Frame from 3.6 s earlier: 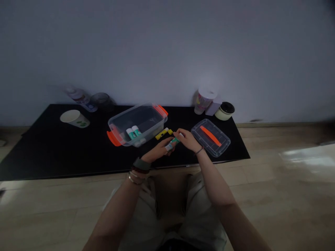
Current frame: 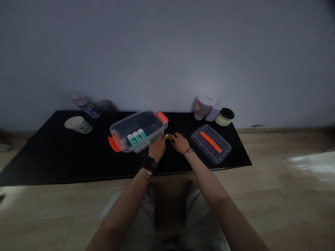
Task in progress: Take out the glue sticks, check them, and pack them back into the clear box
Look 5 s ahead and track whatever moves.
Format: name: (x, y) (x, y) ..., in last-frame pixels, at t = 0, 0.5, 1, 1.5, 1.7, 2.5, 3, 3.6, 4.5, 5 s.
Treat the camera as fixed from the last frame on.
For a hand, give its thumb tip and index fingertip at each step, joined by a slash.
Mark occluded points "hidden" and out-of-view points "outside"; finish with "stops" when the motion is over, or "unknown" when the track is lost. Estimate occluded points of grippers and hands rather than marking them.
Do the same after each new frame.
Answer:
yellow glue stick: (164, 138) (166, 142) (172, 142) (171, 142) (171, 143) (171, 147) (171, 147) (171, 147) (146, 124) (150, 132)
yellow glue stick cap: (170, 137) (177, 139) (177, 135) (177, 137) (176, 138) (174, 142) (174, 142) (175, 143) (145, 115) (149, 126)
left hand: (164, 144)/(165, 138) (166, 145)/(165, 143) (173, 143)/(173, 141) (171, 141)/(173, 141) (171, 142)/(173, 141) (173, 146)/(173, 142) (172, 146)/(174, 142) (173, 146)/(175, 142) (150, 124)/(144, 119) (152, 133)/(148, 121)
right hand: (172, 142)/(169, 136) (176, 142)/(176, 137) (175, 132)/(177, 135) (177, 131)/(179, 136) (176, 132)/(179, 139) (175, 135)/(173, 141) (175, 136)/(173, 143) (177, 136)/(177, 141) (174, 135)/(177, 140) (173, 136)/(176, 141)

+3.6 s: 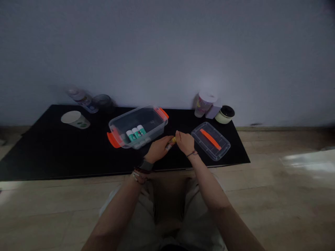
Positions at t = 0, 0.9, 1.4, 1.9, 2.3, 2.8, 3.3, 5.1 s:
yellow glue stick: (171, 144) (146, 120) (149, 129) (149, 132) (153, 132) (188, 138) stops
yellow glue stick cap: (174, 139) (145, 111) (148, 122) (146, 127) (150, 126) (156, 124) (156, 124) hidden
clear box with orange latches: (138, 127) (138, 127) (138, 127) (138, 127) (138, 127) (140, 127) (163, 131) (176, 139)
clear lid with orange handle: (210, 141) (210, 141) (210, 141) (210, 141) (210, 141) (210, 141) (212, 141) (177, 130)
left hand: (173, 143)/(174, 138) (149, 120)/(144, 114) (151, 129)/(147, 117) (148, 134)/(145, 129) (153, 126)/(150, 122) (150, 136)/(151, 134) (167, 143)/(170, 143) (147, 131)/(154, 130)
right hand: (176, 132)/(177, 138) (174, 131)/(177, 137) (173, 133)/(176, 138) (171, 134)/(175, 138) (170, 135)/(174, 140) (173, 134)/(178, 138) (199, 129)/(202, 129) (180, 132)/(177, 125)

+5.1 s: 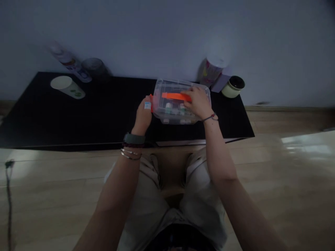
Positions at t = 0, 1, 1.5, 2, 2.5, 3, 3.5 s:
left hand: (148, 97)/(155, 99) (158, 108)/(159, 92) (160, 106)/(158, 92) (157, 102)/(153, 97) (159, 102)/(154, 91) (156, 106)/(156, 93) (156, 106)/(157, 93)
right hand: (184, 101)/(181, 93) (186, 96)/(189, 89) (196, 91)/(196, 86) (203, 100)/(203, 105) (201, 100)/(202, 100) (202, 100)/(203, 99) (203, 101)/(204, 97)

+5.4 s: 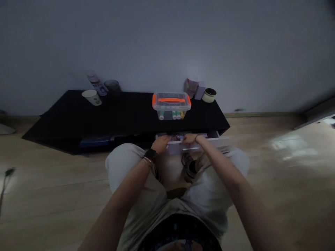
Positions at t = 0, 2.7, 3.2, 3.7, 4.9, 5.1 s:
clear box with orange latches: (172, 108) hidden hidden (173, 150) hidden hidden
clear lid with orange handle: (172, 100) hidden hidden (173, 147) hidden hidden
white drawer: (193, 145) (191, 160) (192, 161) (191, 155) (193, 133) (193, 134)
left hand: (167, 145)/(171, 139) (163, 173)/(168, 170) (165, 167)/(171, 165) (164, 158)/(170, 146) (161, 133)/(166, 129) (161, 133)/(166, 128)

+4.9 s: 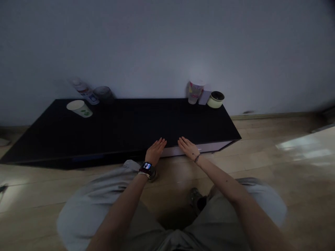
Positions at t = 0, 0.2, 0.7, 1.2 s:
white drawer: (198, 149) (198, 149) (194, 158) (194, 158)
left hand: (161, 148)/(167, 142) (161, 148)/(167, 141) (163, 174)/(173, 163) (135, 115)/(133, 104)
right hand: (183, 148)/(177, 142) (183, 147)/(177, 142) (186, 185)/(179, 177) (188, 117)/(191, 102)

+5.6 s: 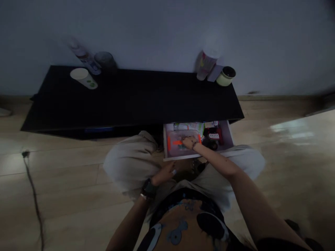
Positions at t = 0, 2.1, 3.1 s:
clear box with orange latches: hidden (181, 90) (189, 88)
clear lid with orange handle: hidden (182, 84) (189, 82)
white drawer: (198, 152) (198, 152) (203, 124)
left hand: (177, 170)/(178, 162) (177, 148)/(178, 143) (200, 142)/(200, 139)

